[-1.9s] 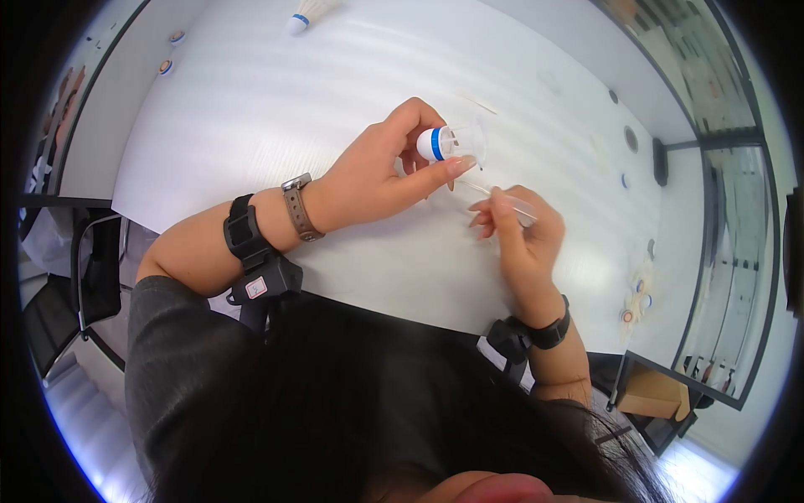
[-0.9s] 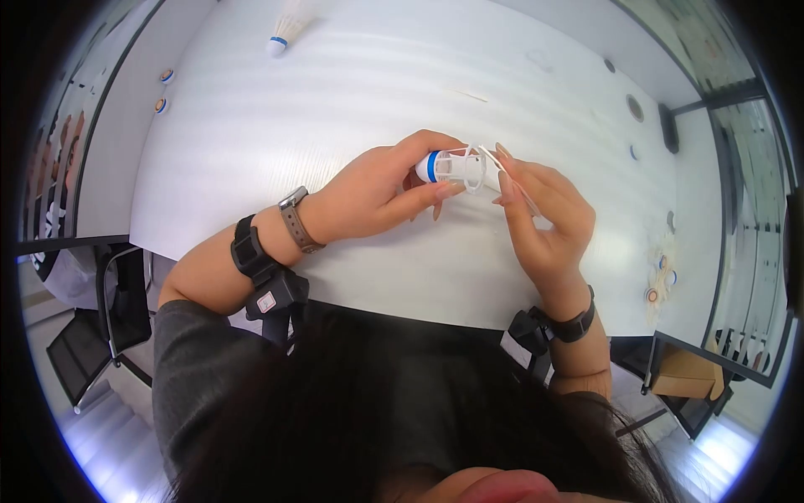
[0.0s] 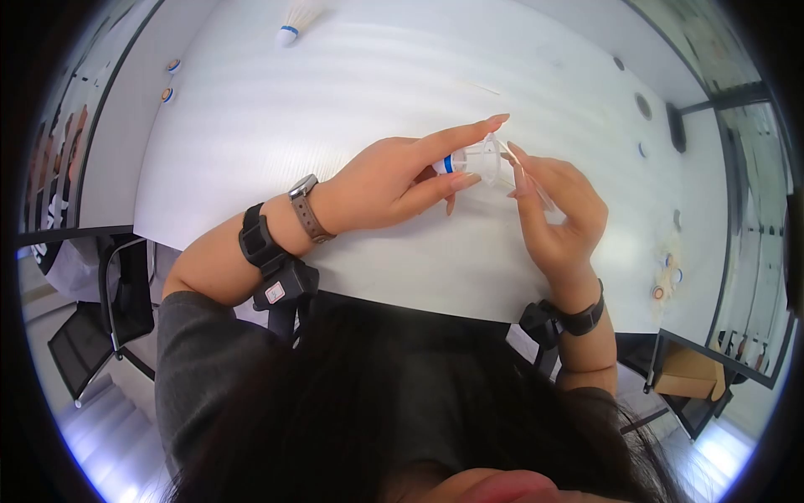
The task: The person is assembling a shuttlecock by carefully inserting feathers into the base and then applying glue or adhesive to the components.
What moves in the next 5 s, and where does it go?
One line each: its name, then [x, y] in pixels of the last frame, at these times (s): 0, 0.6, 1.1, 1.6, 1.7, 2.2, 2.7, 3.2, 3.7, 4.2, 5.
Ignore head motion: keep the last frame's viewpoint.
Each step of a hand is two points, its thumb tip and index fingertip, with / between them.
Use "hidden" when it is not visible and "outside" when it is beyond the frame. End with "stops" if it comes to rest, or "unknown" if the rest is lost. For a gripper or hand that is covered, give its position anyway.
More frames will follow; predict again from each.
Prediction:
shuttlecock base with blue band and white plastic cage: [467, 162] [465, 163] [467, 178] [461, 165] [458, 156] [450, 158] [440, 155] [445, 150] [447, 185] [441, 147] [454, 167]
white feather: [533, 181] [528, 179] [545, 173] [530, 180] [528, 183] [521, 175] [509, 185] [509, 184] [514, 181] [496, 200] [513, 187]
left hand: [457, 183]/[489, 121] [458, 180]/[490, 127] [449, 183]/[497, 143] [447, 173]/[479, 143] [450, 163]/[481, 133] [460, 188]/[486, 142] [459, 193]/[474, 138] [461, 179]/[474, 147] [454, 228]/[481, 163] [462, 164]/[470, 162] [459, 204]/[467, 154]
right hand: [521, 178]/[515, 154] [520, 174]/[512, 155] [536, 168]/[520, 171] [521, 177]/[519, 168] [518, 179]/[516, 167] [505, 174]/[497, 165] [498, 186]/[489, 170] [498, 192]/[489, 182] [509, 177]/[482, 191] [494, 202]/[483, 186] [496, 185]/[488, 195]

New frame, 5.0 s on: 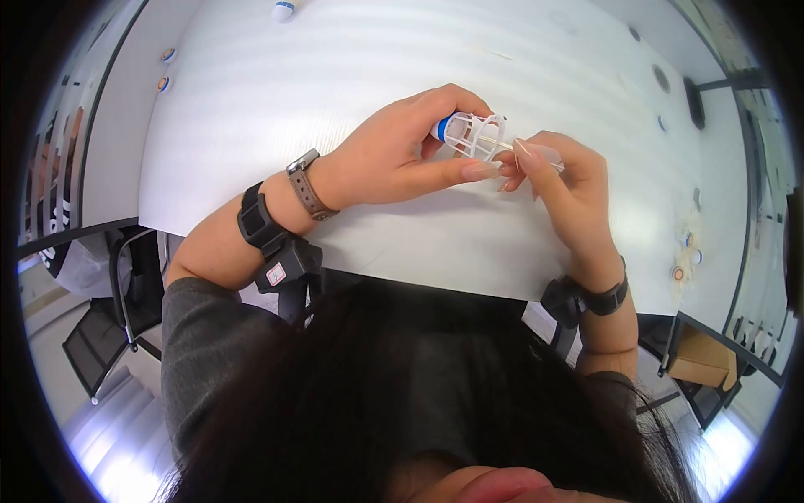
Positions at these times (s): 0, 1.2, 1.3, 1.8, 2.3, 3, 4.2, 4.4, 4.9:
shuttlecock base with blue band and white plastic cage: [466, 133] [468, 161] [469, 166] stops
white feather: [531, 155] [521, 159] [524, 167] [516, 163] [516, 163] [514, 171] [509, 172] [513, 171] [514, 161]
left hand: [473, 173]/[480, 119] [478, 200]/[488, 161] [480, 203]/[491, 163] [477, 201]/[473, 164] [474, 200]/[472, 163] [469, 204]/[485, 169] [466, 201]/[477, 172] [470, 199]/[465, 175] [467, 200]/[485, 158]
right hand: [514, 152]/[504, 163] [509, 149]/[523, 165] [511, 153]/[528, 175] [506, 151]/[514, 172] [504, 155]/[512, 174] [502, 160]/[523, 181] [493, 162]/[504, 177] stops

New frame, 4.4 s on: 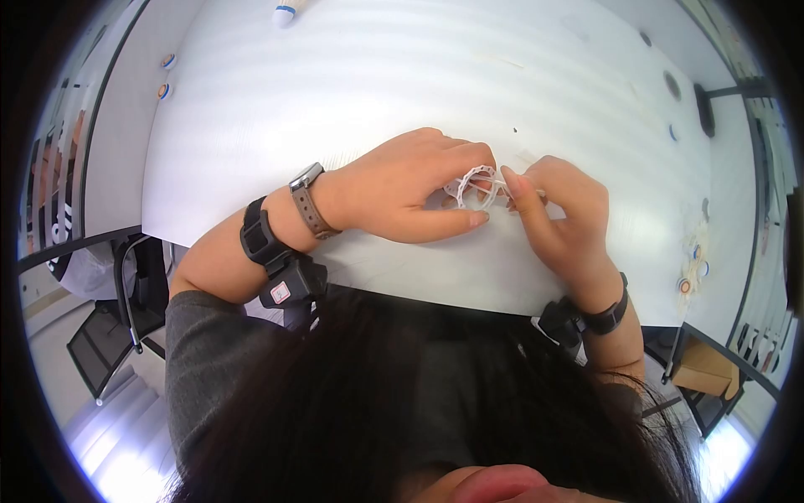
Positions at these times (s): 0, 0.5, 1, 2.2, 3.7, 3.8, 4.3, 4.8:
shuttlecock base with blue band and white plastic cage: [472, 187] [473, 187] [471, 186] [475, 174] [476, 184] [474, 184] [479, 190] [478, 171]
white feather: [523, 190] [524, 180] [520, 185] [527, 173] [522, 179] [521, 181] [525, 190] [535, 170]
left hand: [478, 219]/[474, 193] [475, 220]/[494, 175] [474, 223]/[519, 120] [479, 211]/[500, 132] [485, 227]/[507, 134] [488, 233]/[510, 133] [489, 233]/[517, 137] [484, 211]/[497, 108]
right hand: [504, 180]/[516, 193] [504, 181]/[513, 189] [496, 186]/[497, 160] [500, 173]/[497, 157] [498, 175]/[496, 144] [497, 177]/[495, 141] [498, 182]/[496, 143] [516, 167]/[521, 146]

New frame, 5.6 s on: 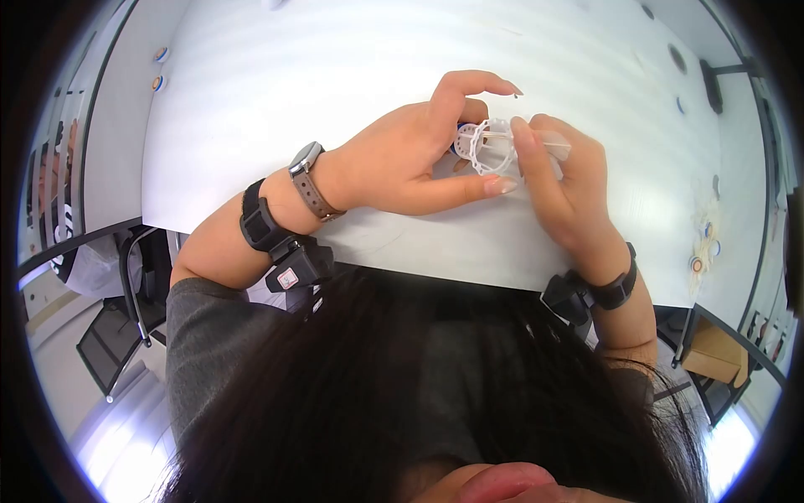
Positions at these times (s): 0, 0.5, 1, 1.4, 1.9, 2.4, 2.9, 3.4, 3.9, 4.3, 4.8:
shuttlecock base with blue band and white plastic cage: [480, 145] [480, 112] [500, 142] [502, 140] [502, 137] [500, 137] [501, 140] [507, 148] [515, 149] [516, 153] [516, 156]
white feather: [539, 142] [527, 92] [550, 148] [551, 149] [539, 143] [539, 142] [543, 144] [549, 142] [551, 142] [557, 137] [559, 141]
left hand: [487, 188]/[500, 85] [490, 135]/[495, 94] [487, 162]/[508, 139] [497, 155]/[515, 133] [503, 155]/[515, 128] [499, 156]/[515, 129] [504, 158]/[523, 126] [511, 165]/[523, 106] [506, 168]/[525, 112] [504, 167]/[532, 116] [503, 168]/[532, 117]
right hand: [510, 129]/[523, 162] [551, 128]/[582, 130] [350, 278]/[319, 218] [347, 257]/[310, 185] [339, 275]/[285, 167] [339, 265]/[287, 167] [657, 92]/[651, 74] [659, 132]/[589, 112] [549, 148]/[565, 150] [547, 143]/[551, 149] [547, 147]/[552, 153]

